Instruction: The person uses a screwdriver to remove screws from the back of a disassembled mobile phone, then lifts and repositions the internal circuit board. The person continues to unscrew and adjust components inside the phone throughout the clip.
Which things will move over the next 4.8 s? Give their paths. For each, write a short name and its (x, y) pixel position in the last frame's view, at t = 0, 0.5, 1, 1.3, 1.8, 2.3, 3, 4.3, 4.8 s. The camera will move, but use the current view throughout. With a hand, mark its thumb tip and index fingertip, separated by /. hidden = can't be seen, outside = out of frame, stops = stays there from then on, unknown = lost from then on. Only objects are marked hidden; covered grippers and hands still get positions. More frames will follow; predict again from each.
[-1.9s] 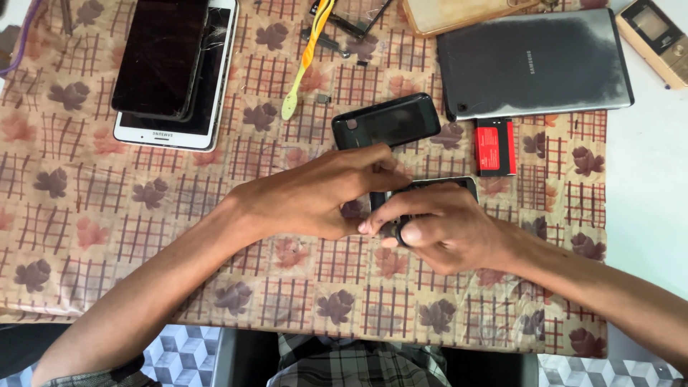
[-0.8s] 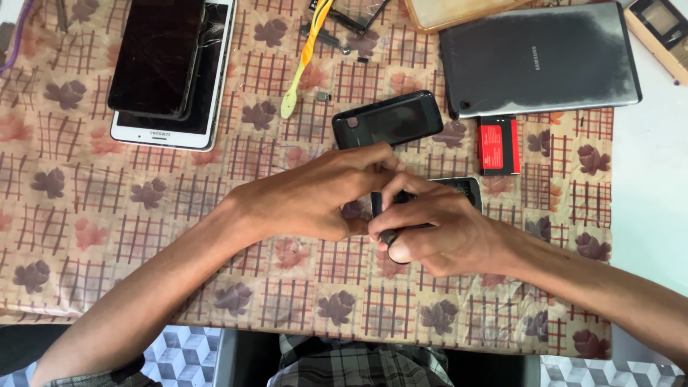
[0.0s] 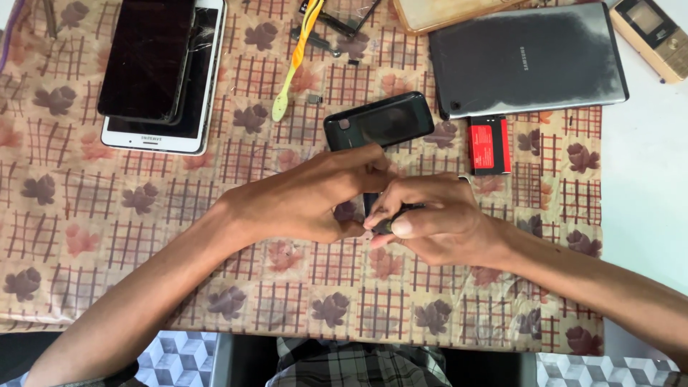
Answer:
small black phone with exposed circuit board: (406, 202) (416, 201) (417, 201) (418, 201) (417, 205) (420, 205) (423, 204) stops
green and black screwdriver: (387, 226) (387, 226) (388, 223) (386, 217) (391, 214) (389, 216) (395, 217) (399, 212) (410, 197)
left hand: (356, 225)/(390, 202) (356, 229)/(374, 217) (361, 230)/(379, 214) (346, 216)/(399, 195) (347, 222)/(395, 199) (347, 217)/(396, 195) (366, 233)/(375, 218) (358, 228)/(396, 201) (360, 233)/(386, 203)
right hand: (379, 227)/(385, 227) (381, 239)/(396, 232) (383, 243)/(391, 237) (398, 217)/(389, 216) (396, 213)/(403, 204) (405, 213)/(409, 210) (373, 251)/(403, 218) (401, 226)/(416, 197) (407, 219)/(428, 171)

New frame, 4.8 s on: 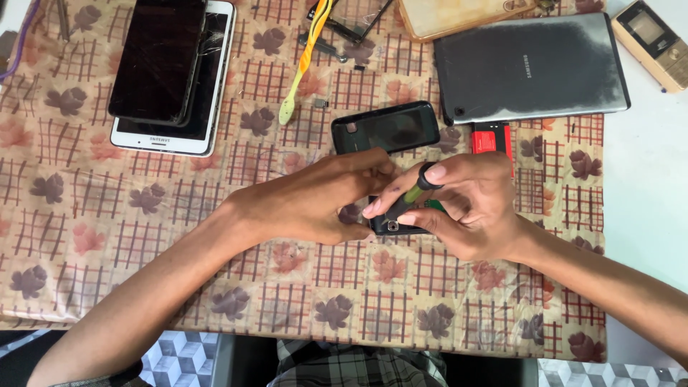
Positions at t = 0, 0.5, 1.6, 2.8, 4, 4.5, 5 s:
small black phone with exposed circuit board: (423, 211) (421, 213) (421, 212) (435, 210) (431, 212) (431, 212) (439, 203)
green and black screwdriver: (410, 197) (423, 170) (401, 215) (496, 137) (472, 152) (468, 152) (467, 116)
left hand: (361, 234)/(386, 204) (361, 236)/(359, 215) (367, 232)/(395, 198) (385, 238)/(425, 182) (379, 226)/(417, 189) (375, 215)/(420, 192) (377, 205)/(417, 171)
right hand: (407, 218)/(427, 171) (419, 193)/(462, 125) (404, 219)/(408, 189) (470, 165)/(580, 73) (443, 183)/(521, 106) (440, 177)/(515, 103) (465, 136)/(460, 67)

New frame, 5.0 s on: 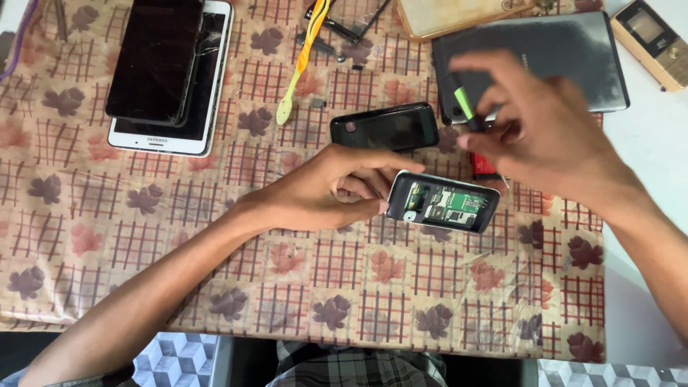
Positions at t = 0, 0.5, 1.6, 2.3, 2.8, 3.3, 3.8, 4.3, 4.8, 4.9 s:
small black phone with exposed circuit board: (442, 203) (434, 188) (414, 161) (399, 153) (405, 158) (404, 160) (405, 158) (399, 153) (407, 158) (406, 159)
green and black screwdriver: (471, 116) (444, 146) (440, 129) stops
left hand: (379, 206)/(419, 171) (390, 193)/(411, 144) (388, 174)/(384, 157) (382, 165)/(377, 125) (388, 172)/(381, 142) (391, 173)/(396, 123) (392, 169)/(400, 124) (405, 179)/(395, 92) (400, 197)/(394, 116) (402, 197)/(392, 118)
right hand: (468, 136)/(463, 66) (453, 142)/(439, 119) (415, 171)/(430, 149) (400, 185)/(415, 159) (413, 184)/(420, 157) (404, 186)/(409, 154) (403, 183)/(412, 155) (415, 166)/(408, 153) (436, 186)/(413, 131) (448, 187)/(424, 124)

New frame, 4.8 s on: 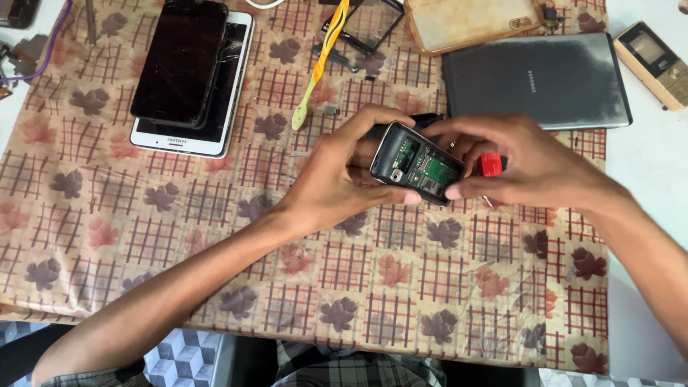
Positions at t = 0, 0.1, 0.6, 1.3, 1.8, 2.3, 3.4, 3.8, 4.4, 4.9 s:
small black phone with exposed circuit board: (418, 164) (418, 164) (420, 167) (433, 193) (427, 203) (432, 209) (429, 177) (429, 180) stops
green and black screwdriver: (463, 161) (463, 161) (462, 159) (481, 136) (484, 126) (480, 130) (453, 132) stops
left hand: (412, 201)/(408, 124) (413, 201)/(406, 126) (413, 203)/(409, 129) (414, 223)/(431, 149) (417, 233)/(424, 163) (417, 242)/(427, 175) (413, 186)/(422, 148) stops
right hand: (446, 193)/(425, 140) (457, 194)/(435, 134) (476, 166)/(448, 125) (503, 152)/(466, 85) (486, 144)/(486, 67) (477, 154)/(479, 76) (459, 171)/(449, 136) (459, 175)/(455, 139) (457, 178)/(452, 144) (453, 186)/(453, 148)

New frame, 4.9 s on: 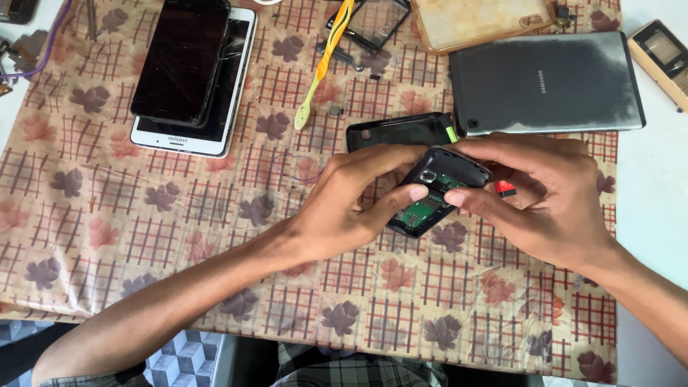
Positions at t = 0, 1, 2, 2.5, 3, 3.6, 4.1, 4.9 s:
small black phone with exposed circuit board: (435, 191) (439, 200) (432, 215) (430, 215) (433, 207) (444, 154) (419, 184) (416, 195)
left hand: (413, 196)/(427, 159) (419, 206)/(429, 172) (421, 218)/(423, 190) (418, 219)/(422, 188) (423, 197)/(425, 175) (429, 234)/(424, 137) (403, 186)/(405, 167) (419, 198)/(424, 154)
right hand: (457, 193)/(457, 154) (458, 206)/(458, 158) (459, 198)/(450, 168) (456, 198)/(447, 166) (463, 167)/(448, 139) (479, 137)/(474, 112) (433, 204)/(429, 180) (420, 230)/(432, 208)

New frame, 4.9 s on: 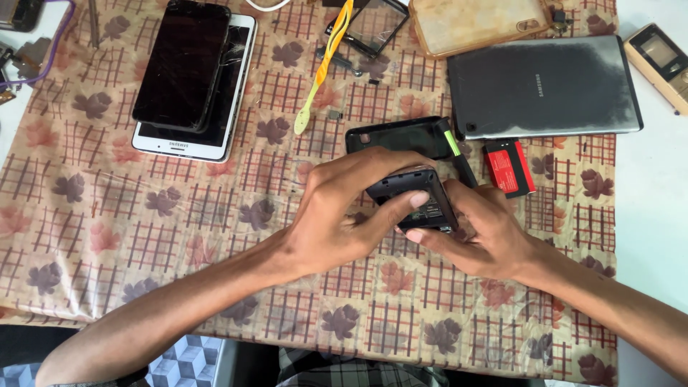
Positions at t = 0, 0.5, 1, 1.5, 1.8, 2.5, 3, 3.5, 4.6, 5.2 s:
small black phone with exposed circuit board: (415, 200) (413, 199) (419, 201) (412, 201) (434, 191) (439, 200) (425, 192) (404, 213) stops
green and black screwdriver: (462, 166) (462, 166) (462, 166) (462, 166) (462, 166) (462, 166) (462, 166) (475, 166) (517, 166) (517, 170)
left hand: (418, 203)/(422, 160) (414, 198)/(414, 154) (418, 204)/(419, 151) (405, 197)/(420, 140) (416, 199)/(423, 176) (428, 216)/(431, 190) (414, 194)/(419, 174) (409, 208)/(412, 188) (400, 236)/(421, 184) (400, 237)/(420, 185)
right hand: (419, 234)/(431, 212) (421, 241)/(405, 199) (425, 241)/(404, 204) (425, 228)/(425, 208) (452, 201)/(459, 192) (461, 202)/(464, 192) (481, 149)/(466, 157) (482, 170)/(458, 123) (503, 150)/(554, 107) (500, 157)/(551, 118)

